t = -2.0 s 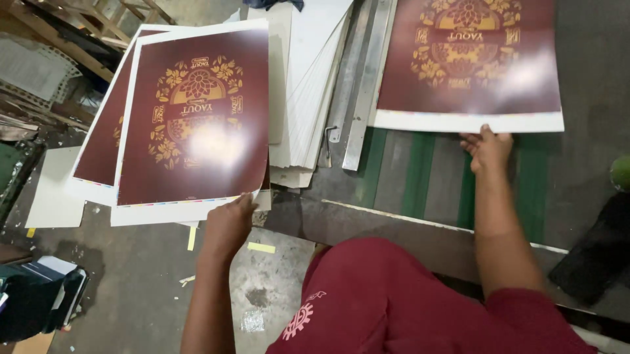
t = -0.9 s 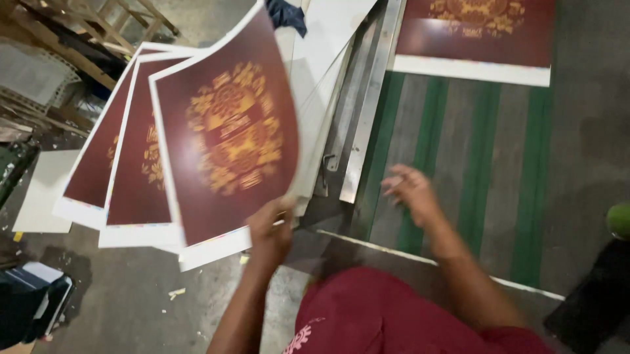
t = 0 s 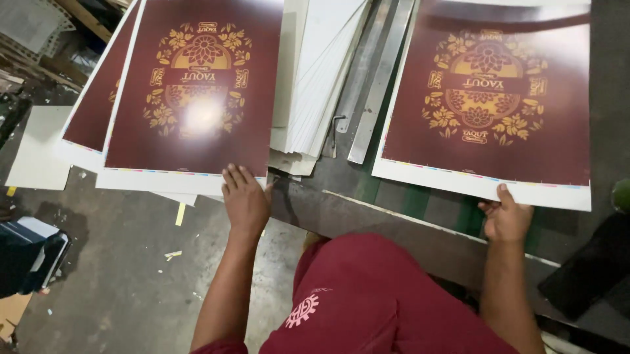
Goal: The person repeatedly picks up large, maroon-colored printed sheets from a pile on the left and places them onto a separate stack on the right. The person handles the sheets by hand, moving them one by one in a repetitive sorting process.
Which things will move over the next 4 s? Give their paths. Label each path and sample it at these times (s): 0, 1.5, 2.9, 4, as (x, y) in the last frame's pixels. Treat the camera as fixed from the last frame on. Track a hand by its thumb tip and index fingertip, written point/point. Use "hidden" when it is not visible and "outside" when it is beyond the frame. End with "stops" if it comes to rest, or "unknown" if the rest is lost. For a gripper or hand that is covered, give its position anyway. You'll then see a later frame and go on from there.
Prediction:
maroon printed sheet: (484, 90) outside hidden hidden
maroon printed sheet: (197, 84) outside (484, 7) outside
maroon printed sheet: hidden hidden (182, 73) (224, 37)
left hand: (272, 186)/(239, 166) (249, 186)/(243, 180) (261, 183)/(227, 165) (308, 143)/(312, 134)
right hand: (501, 184)/(506, 178) (503, 32)/(502, 36) (519, 109)/(523, 104) (367, 167)/(362, 144)

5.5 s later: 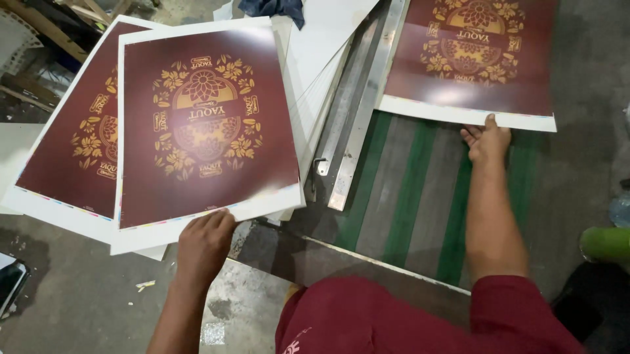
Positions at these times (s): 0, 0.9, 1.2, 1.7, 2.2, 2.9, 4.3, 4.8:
maroon printed sheet: (472, 41) (483, 97) (483, 97) hidden hidden hidden hidden hidden
maroon printed sheet: (207, 118) (342, 142) (438, 132) (471, 132) (484, 53) (492, 61) hidden hidden
maroon printed sheet: hidden (204, 132) (204, 132) (204, 132) (227, 126) (283, 142) (474, 121) (489, 36)
maroon printed sheet: hidden hidden hidden hidden hidden (174, 163) (174, 163) (249, 83)
left hand: (232, 221)/(227, 216) (341, 240)/(335, 216) (277, 238)/(259, 194) (253, 227)/(243, 195) (236, 215)/(237, 204) (318, 243)/(323, 224) (270, 218)/(262, 197) (247, 191)/(248, 185)
right hand: (492, 114)/(489, 113) (424, 208)/(424, 197) (490, 229)/(497, 217) (496, 232)/(502, 225) (511, 128)/(503, 125) (380, 224)/(376, 202) (494, 212)/(503, 203) (498, 112)/(501, 109)

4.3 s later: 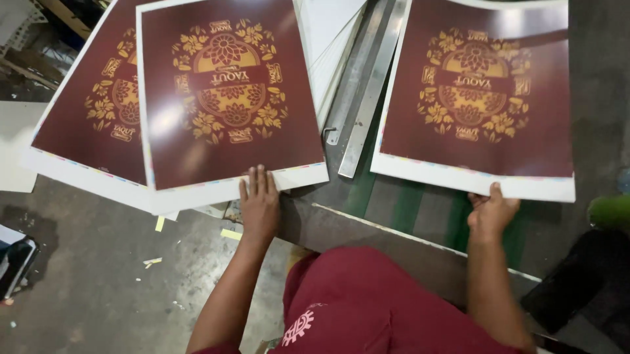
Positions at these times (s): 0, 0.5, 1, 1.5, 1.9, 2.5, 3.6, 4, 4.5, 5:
maroon printed sheet: (474, 88) (488, 8) outside outside hidden hidden hidden hidden hidden hidden
maroon printed sheet: (228, 84) (239, 64) (296, 66) (383, 116) (472, 108) (486, 41) (530, 7) hidden hidden hidden
maroon printed sheet: (103, 98) (103, 98) (103, 98) (103, 98) (103, 98) (151, 93) (312, 82) (486, 109) (499, 76) (525, 29)
left hand: (275, 193)/(267, 172) (254, 161)/(254, 155) (331, 177)/(328, 163) (261, 187)/(252, 169) (189, 184)/(165, 173) (178, 191)/(175, 198) (385, 200)/(382, 178) (215, 187)/(183, 175) (192, 193)/(168, 185) (189, 200)/(180, 202)
right hand: (495, 182)/(504, 173) (497, 86)/(500, 83) (406, 150)/(405, 139) (458, 195)/(464, 180) (507, 205)/(521, 197) (490, 115)/(496, 112) (375, 195)/(370, 188) (494, 203)/(496, 196) (496, 154)/(498, 148) (483, 131)/(490, 124)

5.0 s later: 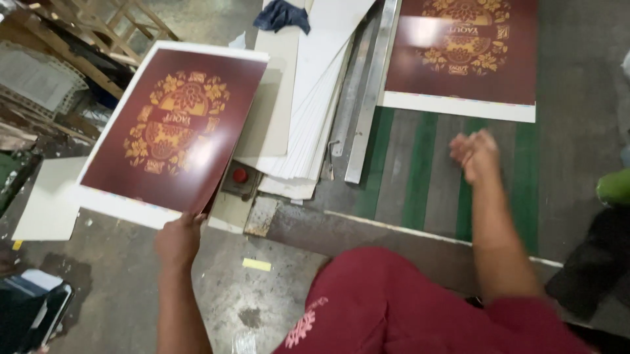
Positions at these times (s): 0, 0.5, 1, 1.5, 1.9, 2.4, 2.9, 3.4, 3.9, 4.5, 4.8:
maroon printed sheet: (175, 123) (270, 131) (382, 102) (453, 112) (458, 102) (464, 17) (464, 5) (464, 5) hidden hidden hidden
maroon printed sheet: hidden (165, 119) (165, 119) (165, 119) (188, 103) (185, 91) (224, 77) (324, 102) (475, 116) (475, 40) (477, 17)
maroon printed sheet: hidden hidden hidden hidden hidden hidden (279, 131) (220, 134) (220, 134) (238, 113) (254, 111)
left hand: (201, 216)/(193, 219) (340, 189)/(335, 190) (282, 189)/(280, 181) (213, 204)/(187, 194) (200, 194)/(195, 205) (204, 204)/(202, 201) (260, 189)/(260, 179) (368, 191)/(360, 172) (267, 234)/(265, 205) (243, 190)/(241, 188) (268, 201)/(267, 191)
right hand: (472, 135)/(480, 129) (352, 219)/(346, 197) (445, 196)/(444, 193) (505, 210)/(507, 203) (494, 205)/(498, 199) (499, 87)/(491, 90) (417, 145)/(414, 141) (413, 187)/(410, 181) (524, 215)/(530, 207) (498, 112)/(497, 110) (472, 115)/(473, 116)

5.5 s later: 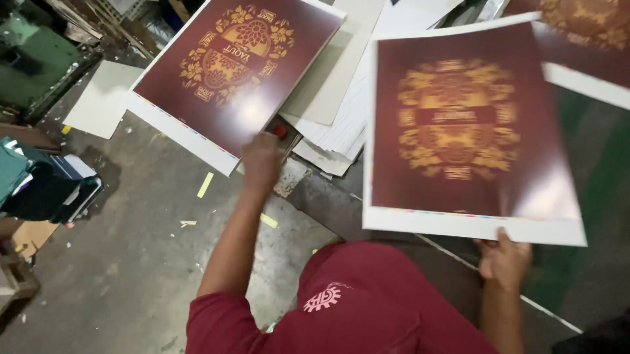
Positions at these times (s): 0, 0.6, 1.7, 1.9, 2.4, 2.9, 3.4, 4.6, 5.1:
maroon printed sheet: (458, 120) (533, 153) outside outside outside hidden hidden hidden hidden
maroon printed sheet: (236, 57) (235, 59) (312, 98) (349, 102) (500, 136) (514, 168) (533, 73) outside hidden
maroon printed sheet: hidden hidden (202, 63) (202, 63) (202, 63) (191, 61) (199, 66) (476, 120) (516, 155)
maroon printed sheet: hidden hidden hidden hidden hidden hidden hidden (205, 48) (220, 47)
left hand: (281, 152)/(276, 141) (232, 157)/(218, 153) (355, 180)/(353, 186) (414, 198)/(409, 192) (236, 166)/(199, 150) (208, 159)/(204, 168) (212, 170)/(208, 176) (234, 144)/(206, 132) (204, 120)/(199, 128)
right hand: (501, 228)/(509, 219) (534, 266)/(544, 259) (398, 213)/(401, 191) (398, 211)/(399, 193) (519, 255)/(526, 250) (519, 276)/(527, 271) (534, 155)/(539, 152) (518, 240)/(526, 236) (527, 280)/(547, 273)

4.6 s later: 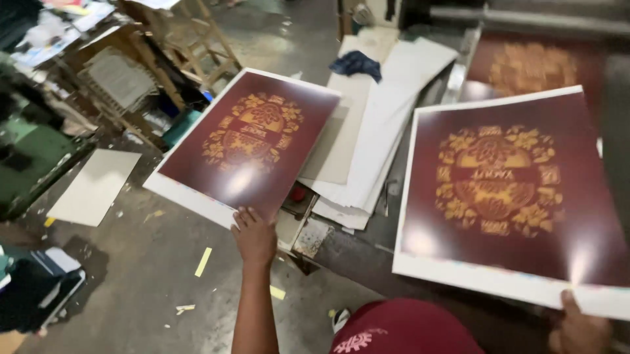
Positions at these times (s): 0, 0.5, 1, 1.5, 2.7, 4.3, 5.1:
maroon printed sheet: (497, 182) (544, 210) (552, 155) (570, 136) hidden hidden hidden
maroon printed sheet: (252, 136) (266, 135) (321, 155) (409, 181) (544, 207) (540, 171) hidden
maroon printed sheet: hidden hidden (269, 138) (269, 138) (332, 151) (461, 256) (569, 204)
left hand: (274, 217)/(247, 208) (255, 197)/(249, 204) (328, 227)/(323, 234) (450, 265)/(452, 253) (334, 232)/(330, 238) unknown
right hand: (560, 291)/(566, 286) (583, 333)/(599, 324) (586, 233)/(589, 230) (440, 295)/(439, 263) (585, 318)/(588, 310) outside (615, 332)/(626, 326)

